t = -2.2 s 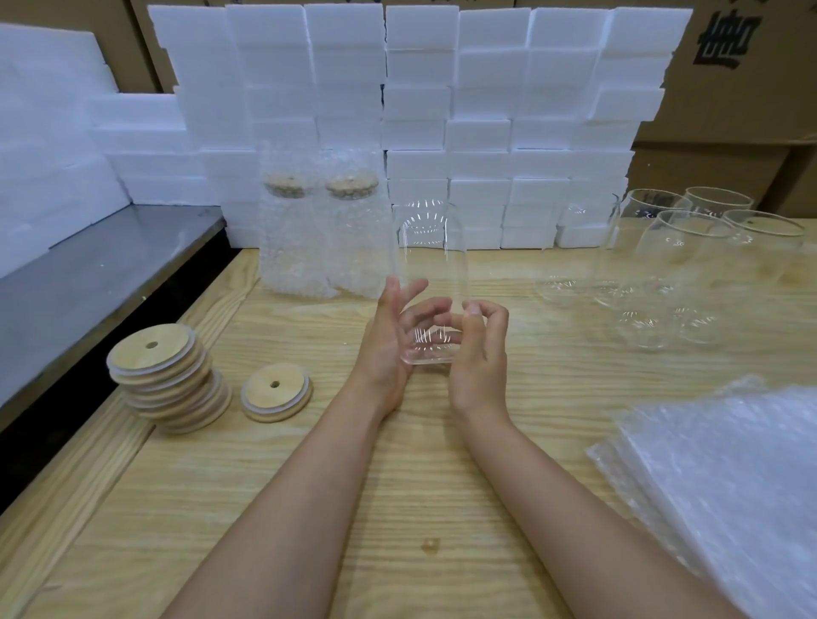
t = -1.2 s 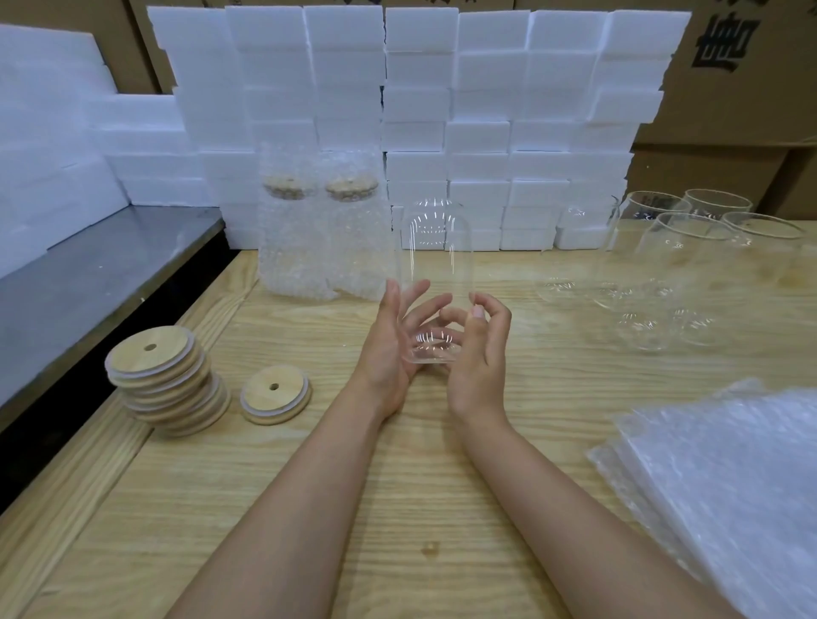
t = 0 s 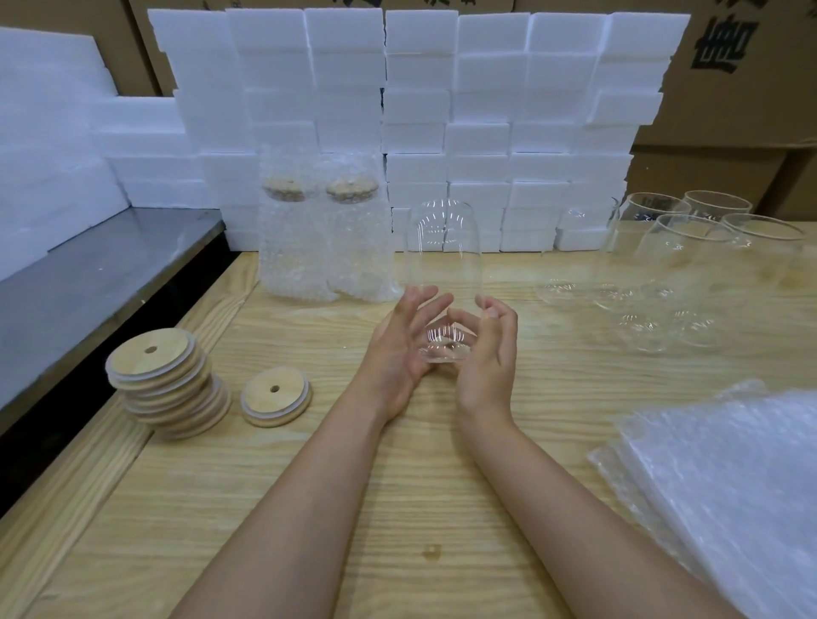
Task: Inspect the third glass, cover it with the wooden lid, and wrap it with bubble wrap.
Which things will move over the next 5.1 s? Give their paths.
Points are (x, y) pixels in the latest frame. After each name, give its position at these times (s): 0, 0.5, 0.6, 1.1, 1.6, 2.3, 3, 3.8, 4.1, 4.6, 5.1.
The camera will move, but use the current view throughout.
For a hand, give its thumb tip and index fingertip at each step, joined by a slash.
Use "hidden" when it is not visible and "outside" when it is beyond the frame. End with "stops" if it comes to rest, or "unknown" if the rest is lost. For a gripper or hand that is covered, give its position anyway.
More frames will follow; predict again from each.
clear drinking glass: (443, 281) (436, 281) (438, 280) (434, 281) (440, 288) (438, 289) (445, 288) (439, 279) (450, 286) (453, 300) (444, 289)
left hand: (414, 290)/(439, 293) (433, 299)/(420, 284) (417, 287)/(416, 279) (402, 285)/(431, 289) (429, 285)/(418, 287) (401, 285)/(423, 279) (421, 279)/(413, 264) (449, 318)/(408, 249) (469, 339)/(421, 265) (463, 344)/(427, 262) (463, 342)/(417, 268)
right hand: (486, 309)/(472, 298) (429, 307)/(472, 274) (443, 303)/(474, 275) (477, 304)/(464, 299) (426, 305)/(474, 278) (474, 302)/(463, 285) (456, 297)/(469, 278) (409, 329)/(468, 268) (400, 343)/(462, 278) (416, 347)/(465, 282) (409, 342)/(468, 271)

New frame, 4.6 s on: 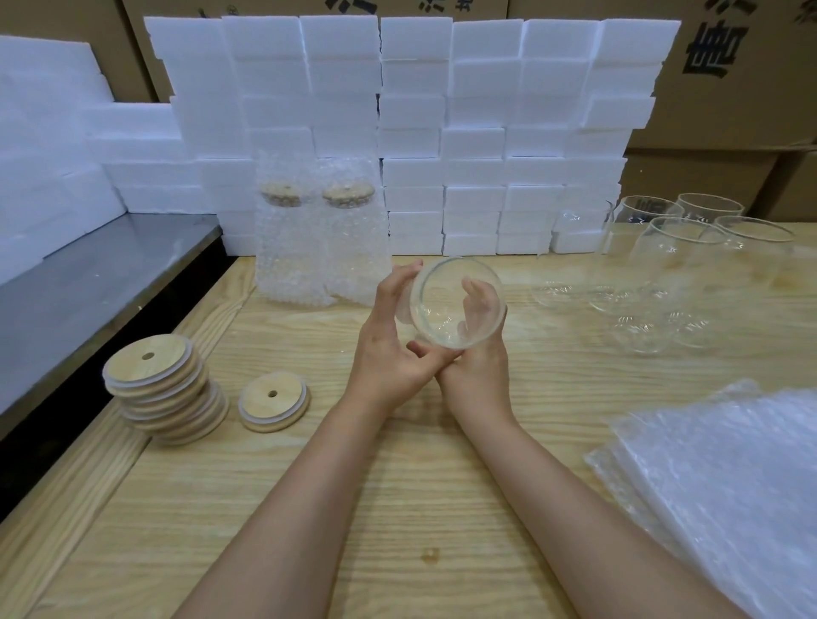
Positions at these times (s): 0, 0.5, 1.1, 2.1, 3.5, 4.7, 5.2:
clear drinking glass: (449, 304) (440, 293) (427, 296) (440, 309) (435, 283) hidden hidden
left hand: (460, 347)/(423, 267) (460, 345)/(414, 272) (459, 346)/(414, 274) (465, 344)/(414, 264) (459, 332)/(404, 257) unknown
right hand: (413, 350)/(462, 285) (406, 346)/(465, 275) (412, 345)/(460, 275) (428, 340)/(468, 280) (407, 340)/(468, 266) (334, 334)/(334, 284) (266, 431)/(260, 359)

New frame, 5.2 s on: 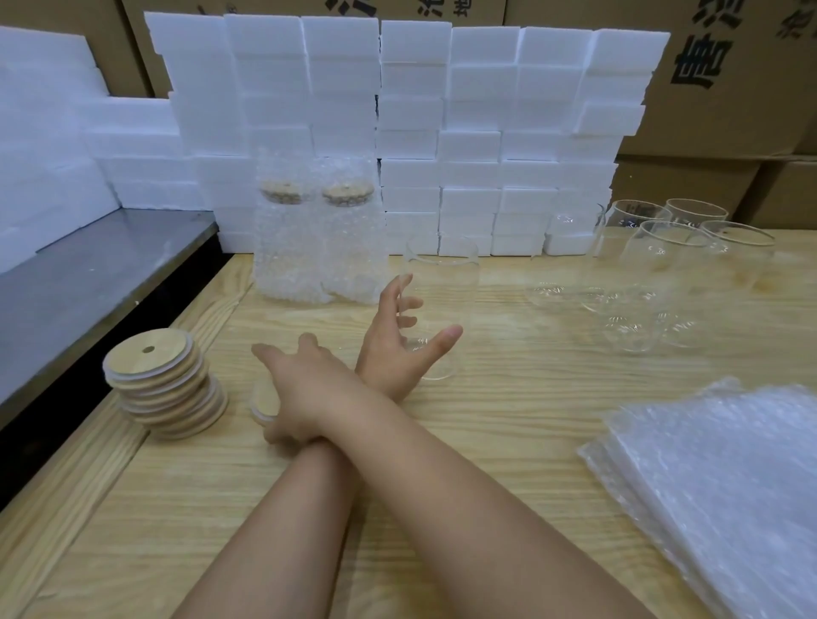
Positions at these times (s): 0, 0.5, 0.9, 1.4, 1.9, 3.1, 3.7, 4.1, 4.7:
clear drinking glass: hidden (433, 321) (437, 312) (434, 315) (436, 310) (437, 303) stops
round wooden lid: (263, 401) (409, 210) (435, 244) (433, 246) (441, 242) stops
bubble wrap pouch: (728, 493) (728, 493) (728, 493) (728, 493) (728, 493) hidden (457, 346) (453, 365) (439, 376)
right hand: (266, 425)/(260, 354) (388, 233)/(410, 182) (414, 254)/(423, 240) (407, 266)/(426, 244) (436, 260)/(464, 200) unknown

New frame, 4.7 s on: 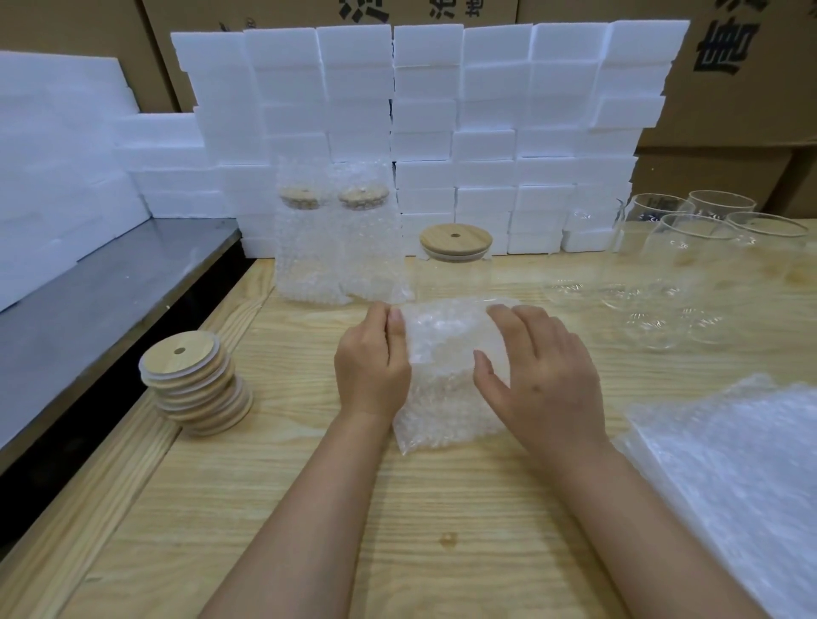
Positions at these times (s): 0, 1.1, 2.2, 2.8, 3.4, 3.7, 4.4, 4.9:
clear drinking glass: (452, 294) (452, 294) (452, 294) (452, 294) (477, 281) (546, 203) (500, 236) (523, 235)
round wooden lid: (456, 240) (456, 240) (456, 240) (456, 240) (496, 219) (626, 136) (567, 157) (587, 154)
bubble wrap pouch: (453, 373) (462, 391) (473, 384) (479, 378) (478, 378) (482, 375) (484, 351) (484, 338)
left hand: (388, 311)/(397, 333) (408, 313)/(420, 312) (443, 335)/(459, 332) (436, 336)/(434, 331) (434, 330)/(433, 327) (415, 304)/(434, 319) (451, 323)/(442, 293) (502, 350)/(432, 268)
right hand: (491, 347)/(496, 319) (489, 336)/(488, 341) (506, 338)/(498, 315) (499, 270)/(514, 255) (457, 244)/(499, 206) (572, 147)/(629, 121) (537, 160)/(559, 160) (544, 167)/(587, 148)

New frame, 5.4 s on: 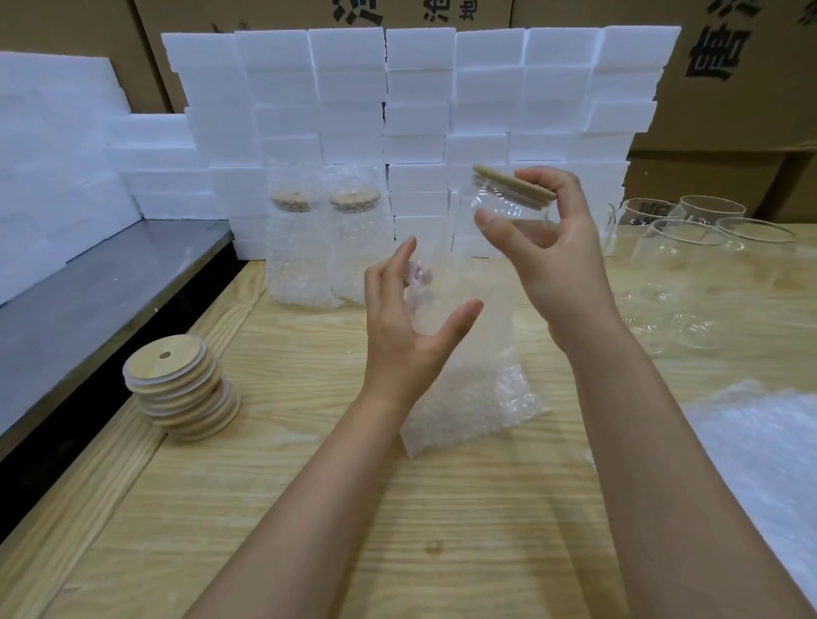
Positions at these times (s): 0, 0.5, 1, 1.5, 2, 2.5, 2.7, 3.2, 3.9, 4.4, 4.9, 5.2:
clear drinking glass: (489, 268) (481, 280) (465, 298) (471, 296) (468, 305) (462, 314) (458, 311) (461, 294) (415, 303) (433, 304) (446, 274) (432, 243)
round wooden lid: (513, 186) (500, 199) (480, 218) (486, 221) (481, 225) (473, 235) (469, 232) (465, 223) (411, 230) (440, 244) (456, 223) (440, 201)
bubble wrap pouch: (466, 351) (465, 331) (453, 317) (471, 312) (463, 310) (462, 304) (459, 303) (463, 281) (411, 291) (429, 291) (446, 263) (430, 235)
left hand: (481, 302)/(414, 239) (472, 360)/(420, 276) (460, 318)/(442, 271) (465, 371)/(453, 320) (469, 343)/(462, 320) (467, 357)/(454, 311) (468, 343)/(452, 304) (443, 314)/(404, 277) (426, 312)/(411, 293) (421, 318)/(425, 297) (365, 305)/(376, 297) (369, 307)/(381, 302)
right hand: (473, 209)/(510, 173) (459, 223)/(496, 186) (448, 242)/(473, 209) (450, 242)/(480, 212) (450, 240)/(478, 213) (517, 208)/(541, 185) (509, 251)/(506, 219) (446, 287)/(471, 272) (438, 292)/(446, 279) (410, 348)/(445, 282) (414, 298)/(482, 255) (405, 262)/(469, 234)

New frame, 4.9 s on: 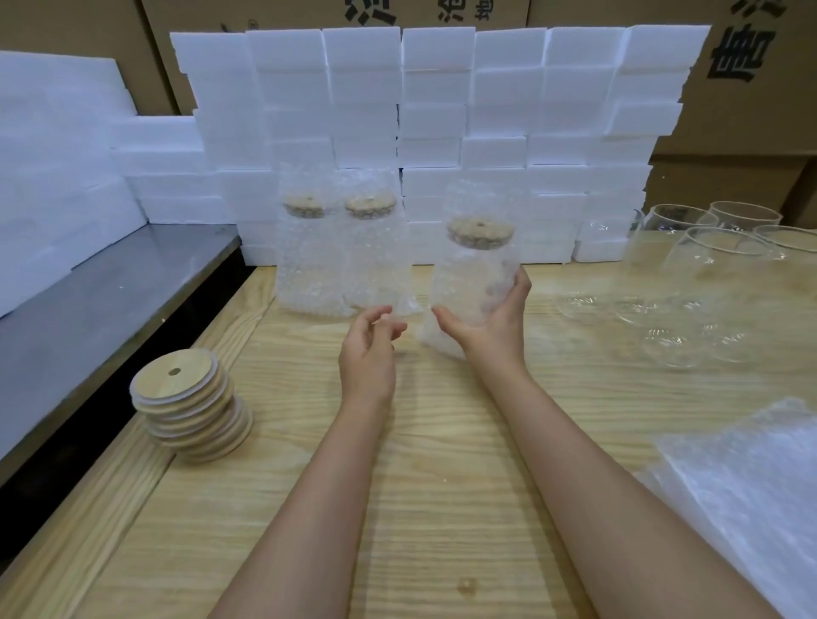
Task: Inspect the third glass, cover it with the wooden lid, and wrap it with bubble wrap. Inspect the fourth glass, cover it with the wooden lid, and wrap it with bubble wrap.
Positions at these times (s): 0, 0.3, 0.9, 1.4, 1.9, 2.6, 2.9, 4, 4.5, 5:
clear drinking glass: (474, 286) (453, 251) stops
round wooden lid: (480, 231) (460, 207) (455, 203) stops
bubble wrap pouch: (474, 274) (452, 243) stops
clear drinking glass: (597, 265) (597, 265) (597, 265) (601, 268) (477, 332) (455, 311) (453, 320) (460, 343) (456, 328) (429, 314)
left hand: (382, 316)/(394, 308) (386, 318)/(399, 312) (386, 312)/(396, 309) (398, 323)/(403, 314) (482, 366)/(420, 288) (483, 369)/(436, 294) (473, 369)/(425, 298) (472, 367)/(434, 298) (458, 358)/(416, 294) (459, 348)/(404, 296)
right hand: (433, 308)/(505, 263) (422, 270)/(488, 240) (456, 234)/(526, 202) (598, 243)/(601, 216) (493, 297)/(490, 263) (430, 358)/(511, 276) (426, 368)/(478, 295) (490, 296)/(501, 314) (410, 312)/(482, 288) (423, 355)/(448, 283)

